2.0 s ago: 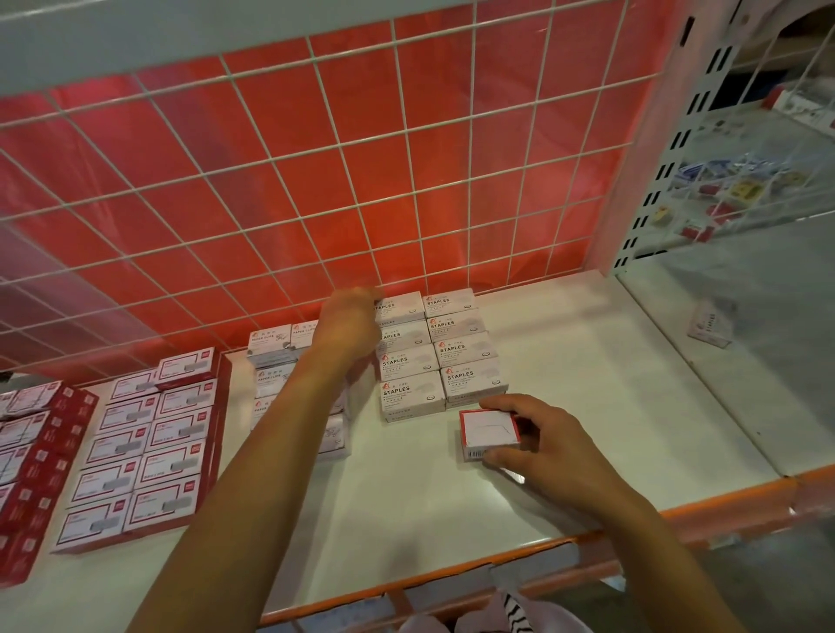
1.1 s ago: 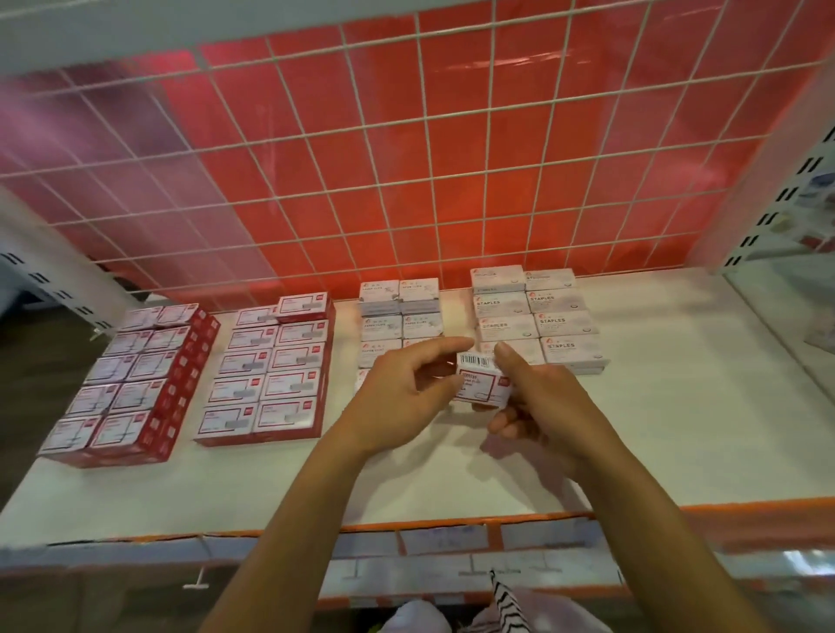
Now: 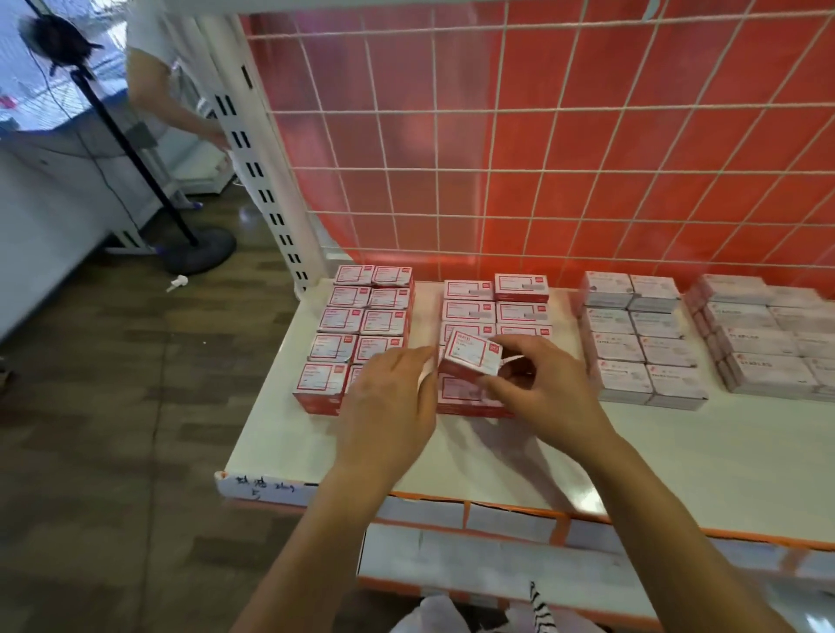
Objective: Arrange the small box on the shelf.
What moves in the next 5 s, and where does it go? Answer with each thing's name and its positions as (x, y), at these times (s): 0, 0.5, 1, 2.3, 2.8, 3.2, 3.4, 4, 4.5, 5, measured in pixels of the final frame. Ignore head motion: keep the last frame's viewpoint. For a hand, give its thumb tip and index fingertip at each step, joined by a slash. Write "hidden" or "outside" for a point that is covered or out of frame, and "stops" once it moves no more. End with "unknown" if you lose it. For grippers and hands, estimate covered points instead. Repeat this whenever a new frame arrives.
small red and white box: (471, 356) (411, 351) (401, 416) (368, 432) stops
left hand: (435, 373)/(429, 345) (374, 379)/(371, 366) (372, 425)/(368, 406) (374, 443)/(351, 404) (457, 399)/(449, 367) (617, 398)/(620, 358) (726, 408)/(731, 366) outside outside outside
right hand: (478, 372)/(485, 327) (412, 365)/(420, 327) (401, 440)/(406, 391) (365, 447)/(385, 414) (464, 397)/(475, 368) (637, 408)/(644, 382) (749, 413)/(753, 389) outside outside outside

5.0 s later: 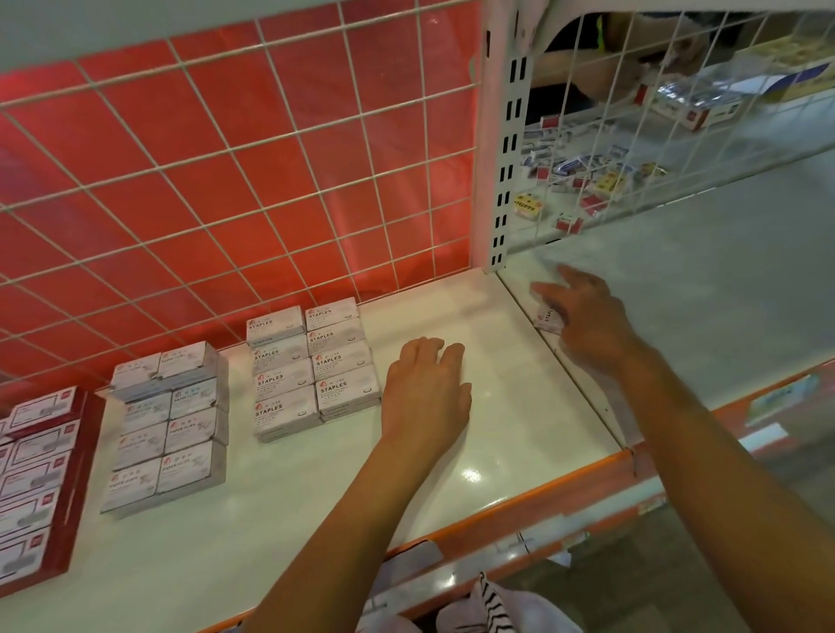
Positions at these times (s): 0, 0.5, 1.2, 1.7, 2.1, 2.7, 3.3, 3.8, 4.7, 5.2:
white staples box: (552, 317) (507, 329) (344, 380) (218, 419) (158, 438) (136, 443) (140, 447) (124, 437) (226, 373) (265, 352)
left hand: (468, 373)/(458, 334) (450, 371)/(434, 322) (336, 399)/(322, 351) (216, 440)/(213, 397) (171, 459)/(145, 408) (149, 451)/(136, 403) (149, 469)/(142, 419) (128, 464)/(113, 413) (227, 391)/(225, 354) (259, 366)/(265, 349)
right hand: (569, 331)/(538, 283) (520, 339)/(509, 301) (375, 390)/(367, 327) (290, 425)/(285, 382) (216, 423)/(206, 401) (201, 449)/(184, 416) (200, 450)/(182, 414) (205, 460)/(199, 424) (249, 475)/(236, 453) (278, 463)/(262, 441)

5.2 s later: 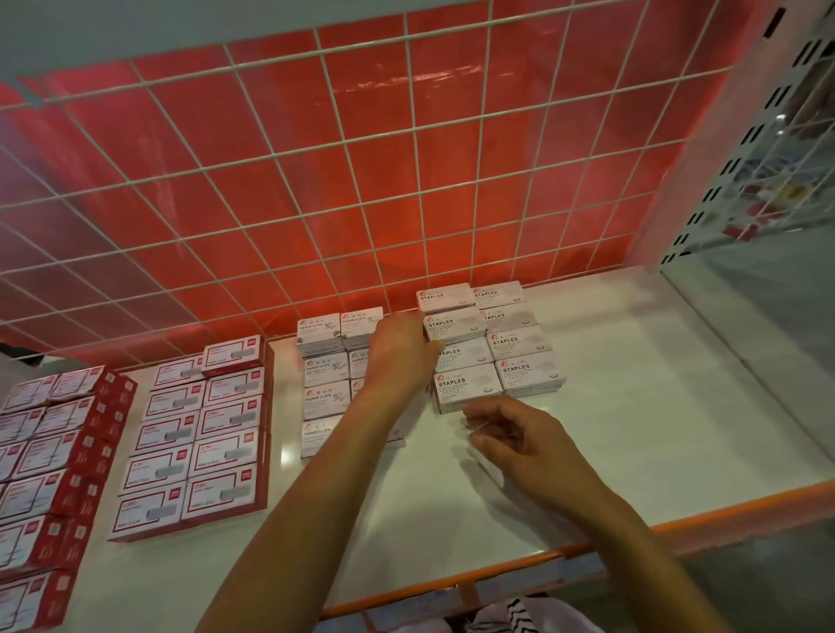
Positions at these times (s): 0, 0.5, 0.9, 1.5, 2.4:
left hand: (439, 338)/(440, 323) (428, 333)/(429, 314) (438, 332)/(420, 309) (467, 337)/(436, 282) (343, 339)/(367, 313)
right hand: (474, 435)/(463, 412) (476, 437)/(466, 417) (475, 438)/(466, 419) (482, 445)/(471, 423) (480, 451)/(468, 429)

